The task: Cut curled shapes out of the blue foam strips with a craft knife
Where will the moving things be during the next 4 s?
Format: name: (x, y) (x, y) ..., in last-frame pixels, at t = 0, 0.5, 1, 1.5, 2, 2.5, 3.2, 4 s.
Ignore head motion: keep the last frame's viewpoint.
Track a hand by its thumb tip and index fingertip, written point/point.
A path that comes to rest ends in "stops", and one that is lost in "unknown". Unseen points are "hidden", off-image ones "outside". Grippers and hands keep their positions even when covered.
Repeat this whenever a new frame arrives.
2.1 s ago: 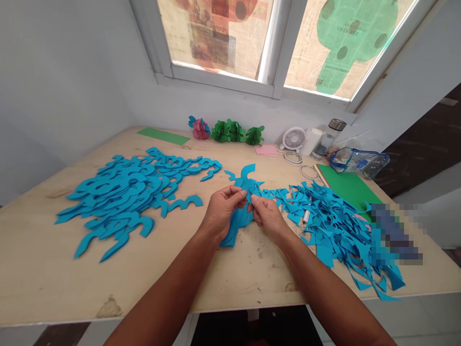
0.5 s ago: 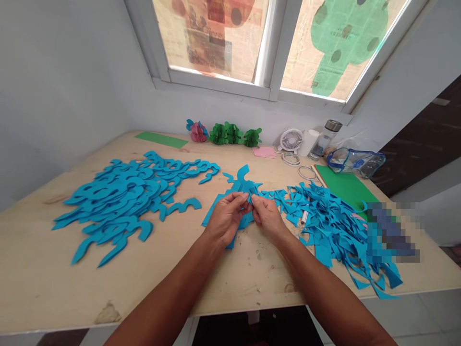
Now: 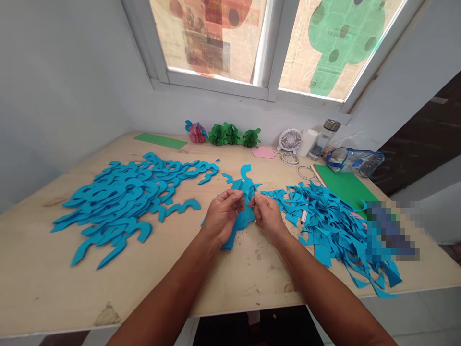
small metal craft knife: (254, 197) (274, 189) (283, 187) (286, 187) (282, 187) (278, 188) (274, 189) (269, 190)
curled blue foam piece: (246, 185) (244, 196) (220, 227) (246, 191) (171, 205) (174, 210) (181, 207) (176, 207)
left hand: (244, 194)/(241, 197) (245, 198)/(245, 200) (254, 210)/(255, 214) (237, 198)/(238, 203) (171, 220)/(167, 224) (221, 207)/(215, 209) (191, 206)/(187, 208) (213, 216)/(212, 210)
right hand: (256, 192)/(251, 207) (276, 183)/(266, 195) (287, 181)/(274, 191) (288, 182)/(277, 192) (284, 183)/(273, 194) (278, 185)/(269, 195) (275, 186)/(266, 197) (269, 188)/(262, 201)

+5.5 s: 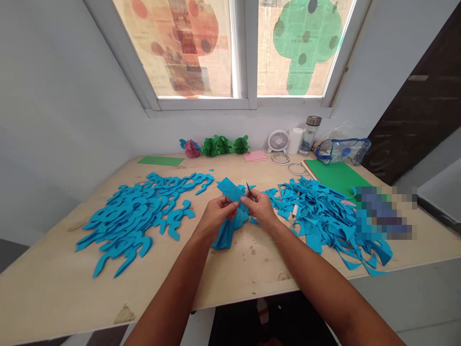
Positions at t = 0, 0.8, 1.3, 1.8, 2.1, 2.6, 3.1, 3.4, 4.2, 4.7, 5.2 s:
small metal craft knife: (249, 190) (243, 197) (242, 200) (242, 199) (242, 199) (241, 199) stops
rectangular blue foam strip: (231, 190) (219, 190) (220, 191) (220, 190) (220, 191) (220, 191) stops
left hand: (242, 204)/(236, 208) (234, 191)/(233, 194) (234, 192)/(235, 197) (235, 192)/(235, 195) (235, 192)/(235, 194) (234, 192)/(234, 197) (234, 193)/(233, 195) (234, 193)/(233, 195) (234, 193)/(233, 204) stops
right hand: (240, 197)/(245, 200) (243, 190)/(238, 204) (241, 191)/(240, 210) (242, 191)/(238, 207) stops

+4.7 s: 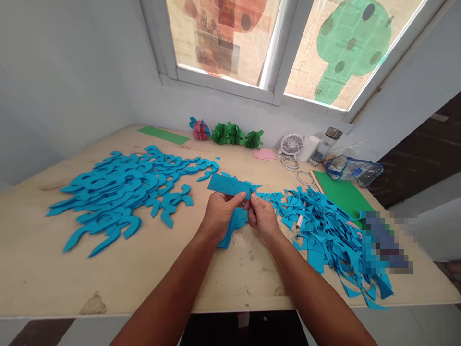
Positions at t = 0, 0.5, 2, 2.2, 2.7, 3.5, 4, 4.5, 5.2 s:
left hand: (249, 194)/(246, 205) (248, 195)/(246, 206) (242, 201)/(238, 209) (243, 201)/(237, 209) (243, 201)/(238, 209) (243, 198)/(236, 204) (242, 199)/(234, 211) (242, 198)/(238, 206) (243, 197)/(237, 206)

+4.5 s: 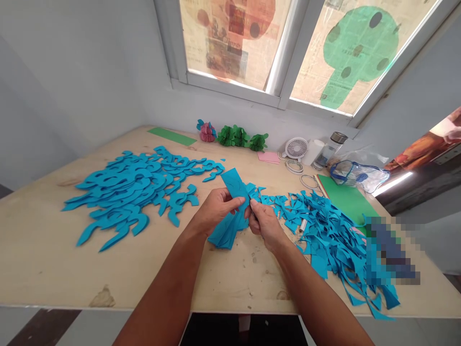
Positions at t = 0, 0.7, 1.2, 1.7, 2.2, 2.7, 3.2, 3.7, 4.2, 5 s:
rectangular blue foam strip: (236, 186) (240, 187) (241, 187) (242, 188) (242, 189) (244, 189) (246, 191) (247, 191) (247, 192) (243, 189)
left hand: (247, 200)/(243, 208) (248, 199)/(242, 207) (249, 199)/(243, 209) (248, 198)/(242, 207) (247, 199)/(239, 207) (245, 197)/(237, 204) (247, 199)/(238, 205) (247, 199)/(238, 205) (247, 200)/(236, 205) (244, 194)/(236, 196)

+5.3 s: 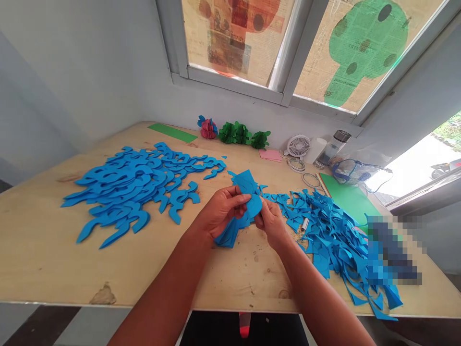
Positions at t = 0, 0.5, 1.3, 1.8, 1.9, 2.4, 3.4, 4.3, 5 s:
rectangular blue foam strip: (249, 191) (250, 191) (248, 191) (248, 190) (248, 190) (248, 190) (248, 194) (246, 200) (247, 201)

